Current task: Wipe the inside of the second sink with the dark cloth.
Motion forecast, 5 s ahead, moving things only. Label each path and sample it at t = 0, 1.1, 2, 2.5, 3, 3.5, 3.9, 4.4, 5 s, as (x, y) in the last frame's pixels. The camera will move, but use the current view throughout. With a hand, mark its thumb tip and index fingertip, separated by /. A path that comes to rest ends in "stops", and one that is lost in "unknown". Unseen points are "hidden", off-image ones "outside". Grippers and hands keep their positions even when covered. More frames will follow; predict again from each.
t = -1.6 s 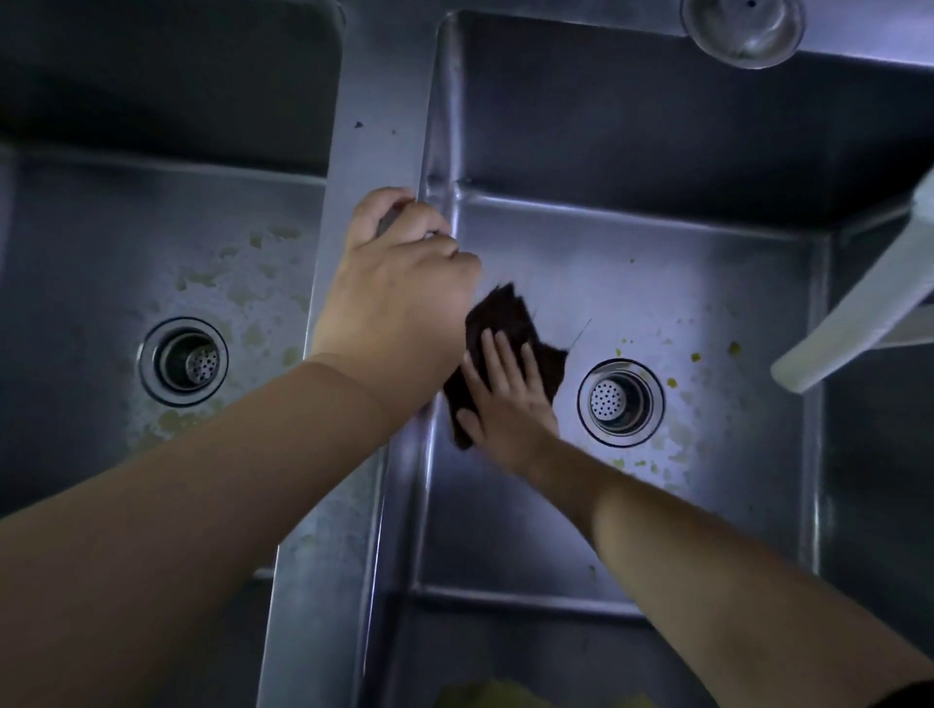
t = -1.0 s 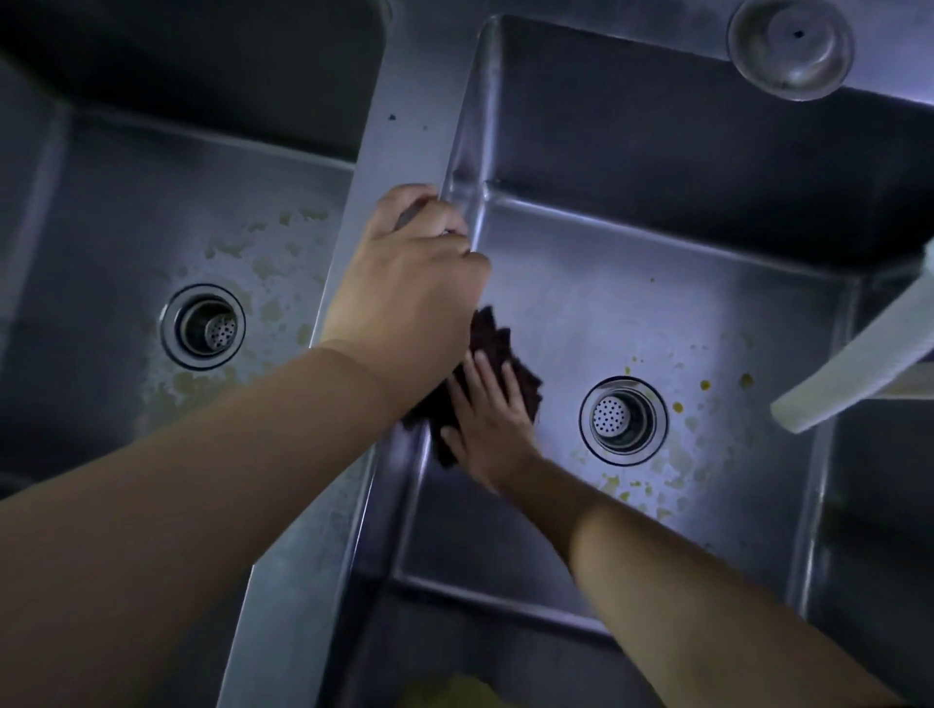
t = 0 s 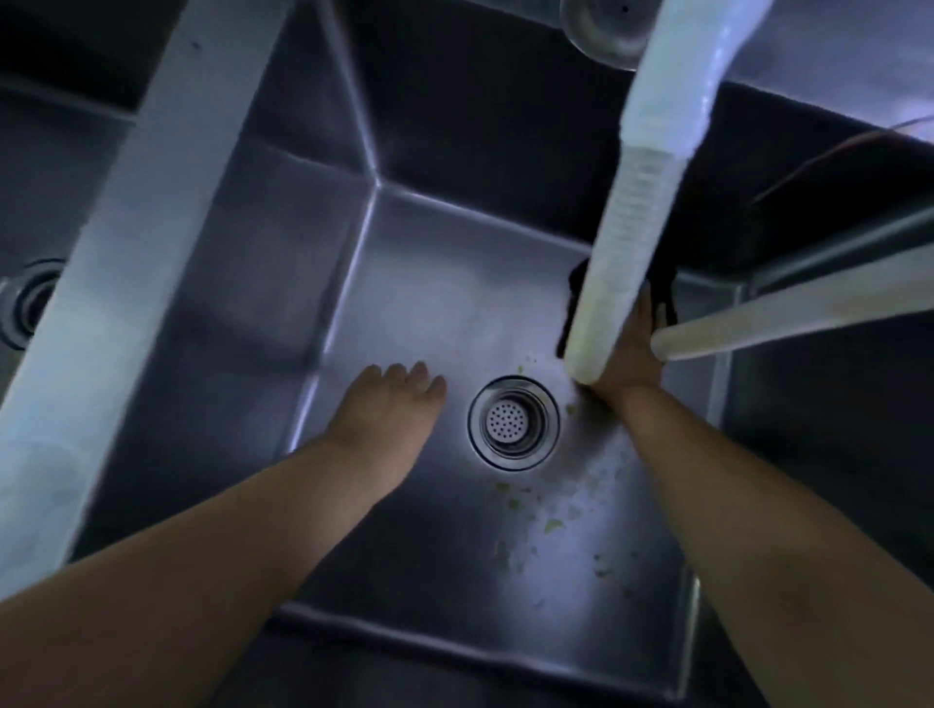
dark brown cloth: (620, 304) (493, 323) (577, 488) (455, 415) (543, 507) (568, 544) (401, 559) (557, 560) (513, 668)
left hand: (377, 461)/(410, 401) (377, 470)/(384, 391) (377, 493)/(388, 392) (379, 488)/(391, 389) (383, 499)/(389, 392) (377, 496)/(387, 395) (383, 465)/(389, 392) (374, 502)/(388, 395) (377, 505)/(389, 396)
right hand: (577, 329)/(612, 281) (441, 340)/(476, 287) (528, 515)/(554, 455) (418, 443)/(433, 382) (510, 555)/(512, 484) (516, 587)/(539, 514) (389, 617)/(351, 576) (542, 580)/(527, 548) (522, 702)/(507, 662)

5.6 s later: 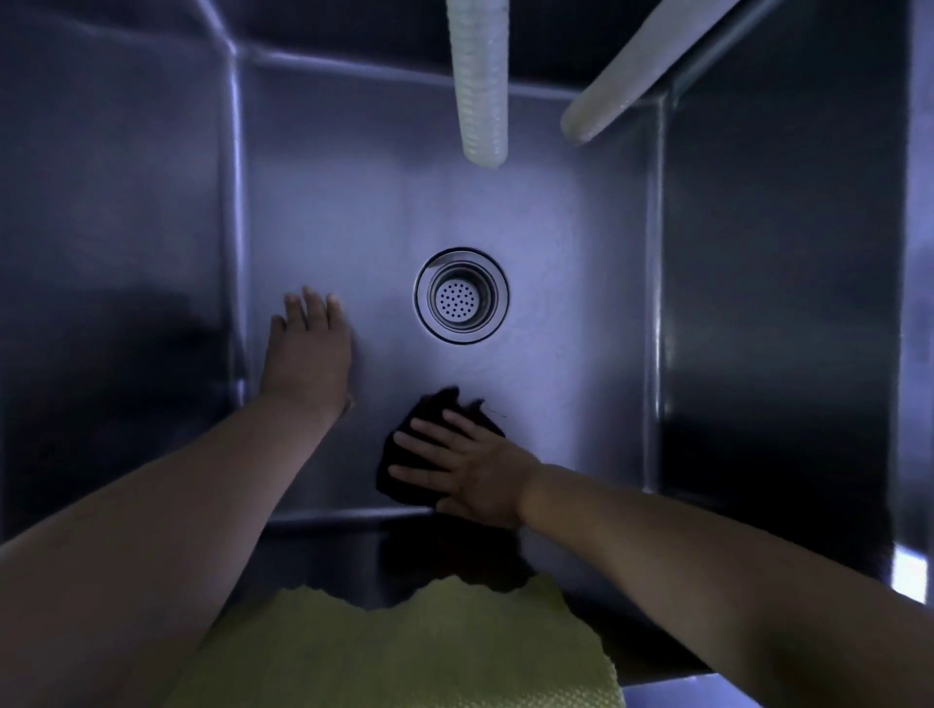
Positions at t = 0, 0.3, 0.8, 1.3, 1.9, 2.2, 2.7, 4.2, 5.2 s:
dark brown cloth: (438, 448) (503, 390) (557, 233) (332, 119) (450, 121) (582, 172) (547, 370) (665, 361) (519, 430)
left hand: (348, 400)/(327, 294) (352, 399)/(329, 290) (340, 376)/(321, 287) (322, 342)/(332, 341) (320, 332)/(309, 284) (330, 357)/(326, 281) (346, 383)/(330, 296) (707, 376)/(671, 327) (500, 496)/(558, 446)
right hand: (437, 500)/(399, 464) (484, 427)/(465, 375) (515, 245)/(538, 194) (284, 154)/(301, 79) (410, 155)/(415, 97) (548, 169)/(590, 128) (494, 412)/(513, 347) (789, 110)/(827, 130) (808, 99)/(839, 123)

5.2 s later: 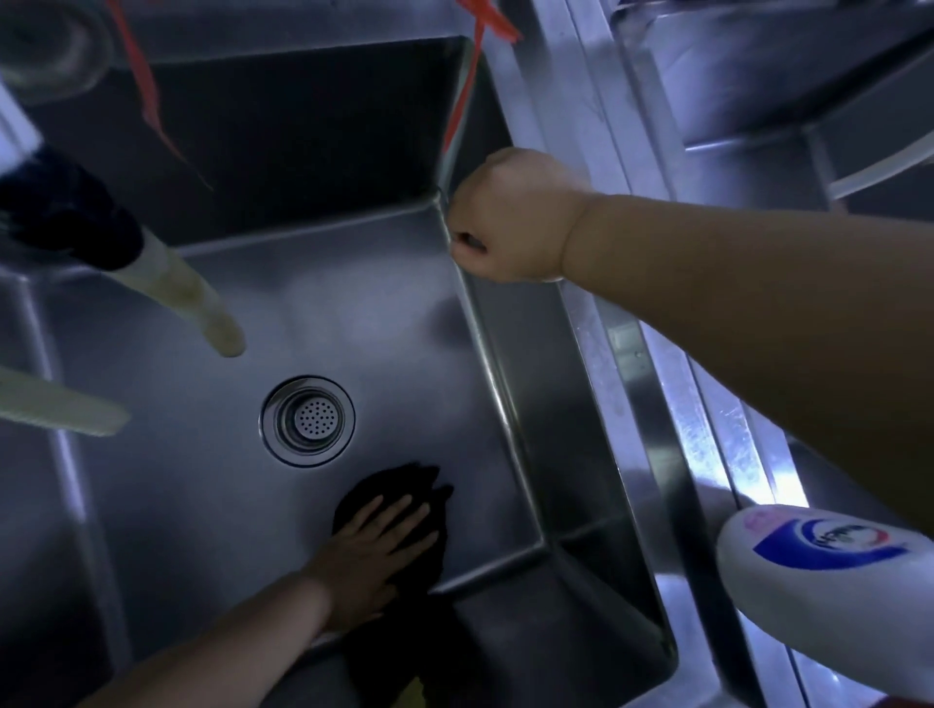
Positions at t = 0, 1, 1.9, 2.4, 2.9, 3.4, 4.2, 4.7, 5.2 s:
dark brown cloth: (391, 528) (363, 533) (361, 417) (322, 437) (328, 427) (328, 432) (429, 423) (319, 282) (162, 362)
left hand: (382, 604)/(434, 530) (365, 578)/(401, 517) (207, 631)/(202, 533) (185, 617)/(211, 550) (206, 599)/(210, 512) (199, 567)/(203, 493) (211, 573)/(206, 494) (203, 589)/(213, 554) (208, 583)/(206, 495)
right hand: (454, 231)/(494, 237) (432, 339)/(435, 340) (310, 459)/(327, 420) (271, 455)/(295, 441) (284, 480)/(320, 433) (290, 440)/(289, 425) (398, 450)/(401, 403) (276, 297)/(289, 243) (121, 407)/(92, 359)

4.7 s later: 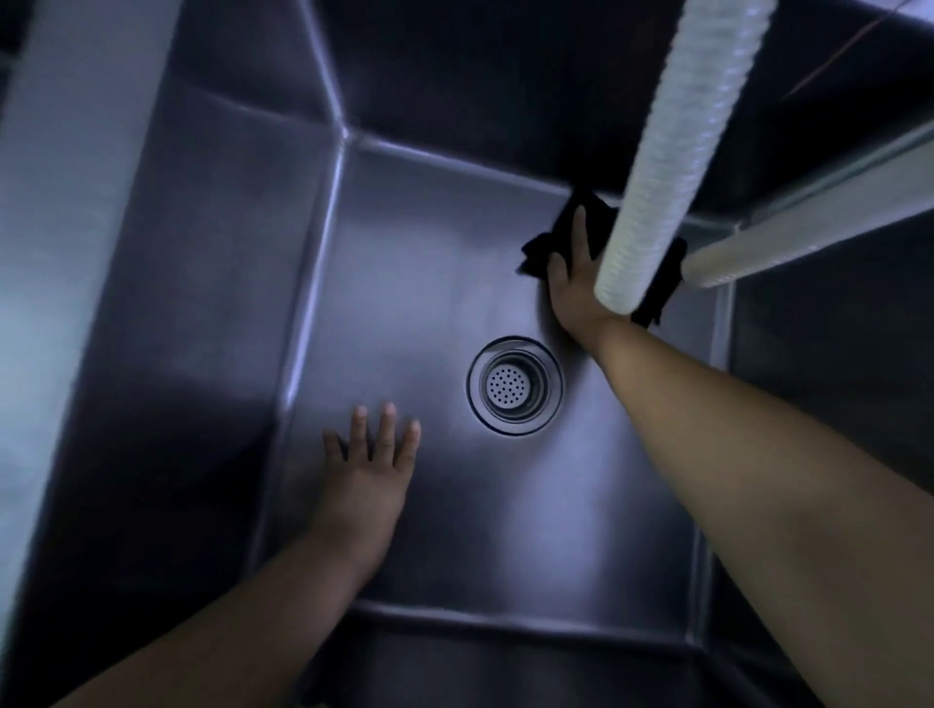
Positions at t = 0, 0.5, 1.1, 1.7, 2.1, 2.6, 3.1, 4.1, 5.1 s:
dark brown cloth: (598, 260) (431, 268) (530, 281) (466, 513) (588, 448) (588, 294) (593, 559) (620, 384) hidden
left hand: (374, 504)/(378, 472) (374, 500)/(408, 413) (305, 581)/(314, 510) (308, 516)/(306, 478) (362, 511)/(360, 460) (410, 488)/(406, 447) (391, 511)/(383, 474) (365, 540)/(372, 494) unknown
right hand: (553, 255)/(588, 210) (378, 292)/(377, 237) (477, 302)/(497, 245) (461, 576)/(424, 527) (545, 484)/(540, 421) (546, 309)/(552, 257) (567, 617)/(532, 540) (616, 414)/(609, 348) unknown

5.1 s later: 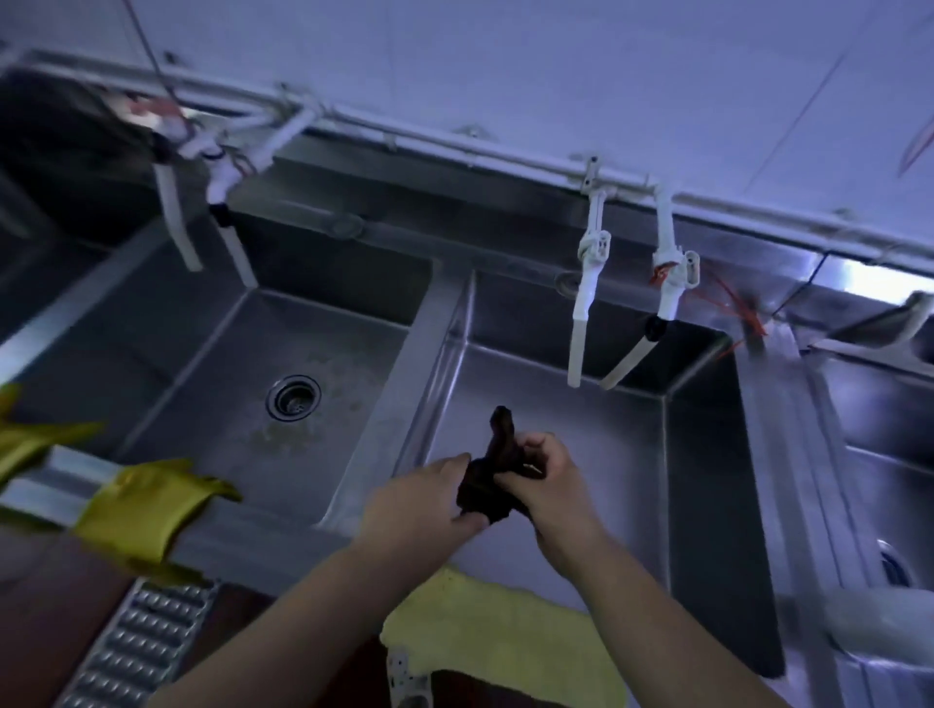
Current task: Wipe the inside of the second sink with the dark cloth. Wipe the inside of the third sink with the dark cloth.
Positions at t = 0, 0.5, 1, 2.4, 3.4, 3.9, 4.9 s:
dark brown cloth: (496, 470) (279, 497) outside (198, 426) (202, 390) (257, 309) (227, 370)
left hand: (486, 500)/(476, 460) (242, 510)/(239, 511) outside (106, 313)/(129, 315) (142, 291)/(143, 295) (142, 286)/(145, 293) (138, 289)/(135, 297)
right hand: (495, 481)/(503, 450) (280, 510)/(302, 455) outside (214, 425)/(212, 425) (176, 412)/(176, 388) (235, 321)/(242, 301) (205, 392)/(210, 365)

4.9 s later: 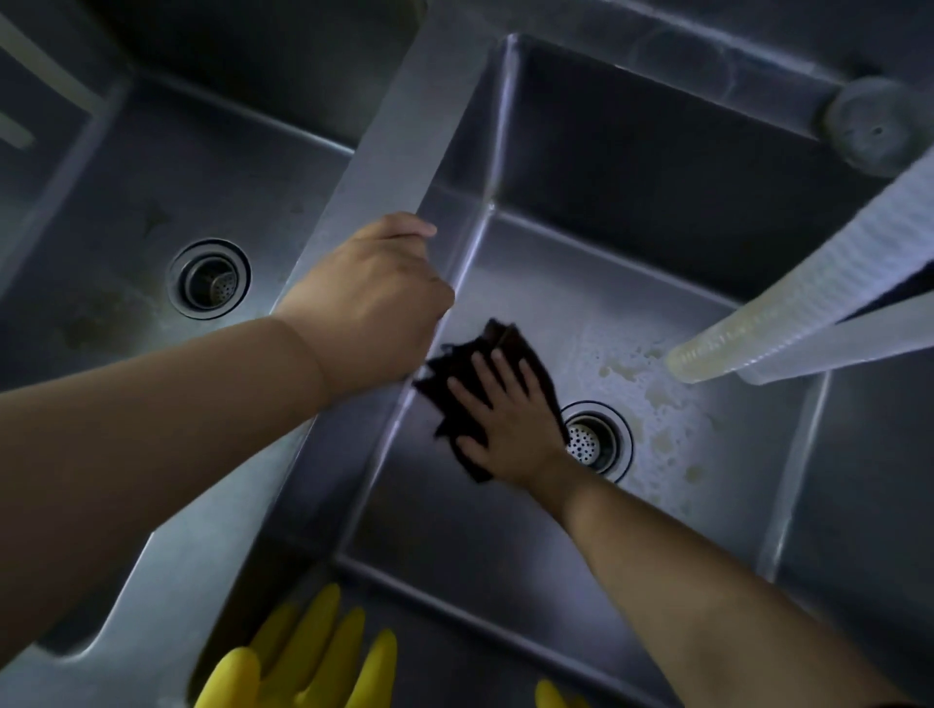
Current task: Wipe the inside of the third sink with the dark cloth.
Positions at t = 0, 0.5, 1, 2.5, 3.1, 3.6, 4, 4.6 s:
dark brown cloth: (489, 397) (673, 404) (627, 518) (581, 320) (748, 359) (755, 437) (667, 538) (694, 450)
left hand: (402, 310)/(403, 332) (494, 432)/(501, 415) (466, 423)/(465, 411) (526, 507)/(547, 406) (532, 510)/(549, 404) (532, 513)/(549, 406) stops
right hand: (464, 441)/(457, 381) (626, 418)/(648, 369) (572, 526)/(610, 479) (540, 333)/(550, 285) (709, 355)/(740, 313) (708, 428)/(754, 398) (607, 550)/(644, 495) (635, 459)/(667, 410)

